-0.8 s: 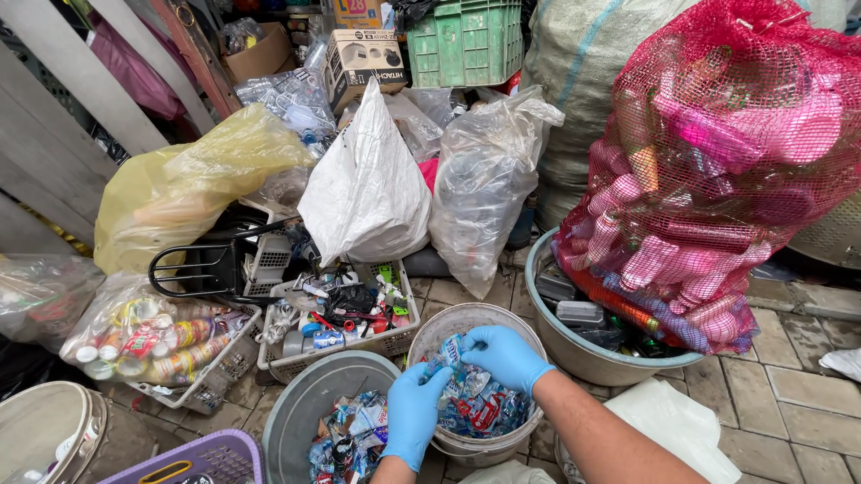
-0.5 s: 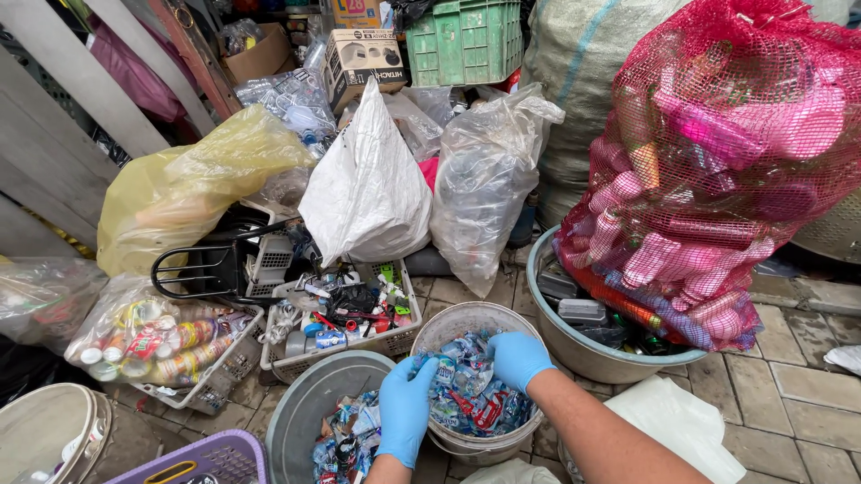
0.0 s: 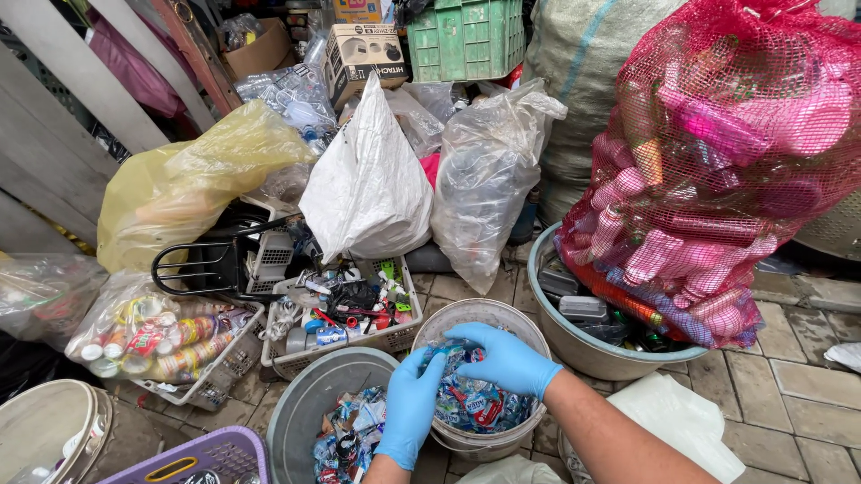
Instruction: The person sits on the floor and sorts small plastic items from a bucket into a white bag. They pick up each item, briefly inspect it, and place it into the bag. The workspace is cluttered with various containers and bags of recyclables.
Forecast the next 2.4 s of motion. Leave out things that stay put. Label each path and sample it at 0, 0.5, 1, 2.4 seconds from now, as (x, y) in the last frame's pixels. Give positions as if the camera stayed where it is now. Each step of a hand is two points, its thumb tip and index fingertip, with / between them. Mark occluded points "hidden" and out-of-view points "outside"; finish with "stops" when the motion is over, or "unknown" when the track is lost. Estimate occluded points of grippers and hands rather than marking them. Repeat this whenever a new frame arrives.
left hand: (442, 353)/(451, 345) (435, 351)/(441, 344) (451, 360)/(456, 353) (435, 352)/(425, 331)
right hand: (459, 372)/(445, 337) (462, 347)/(459, 342) (457, 356)/(448, 358) (445, 356)/(444, 351)

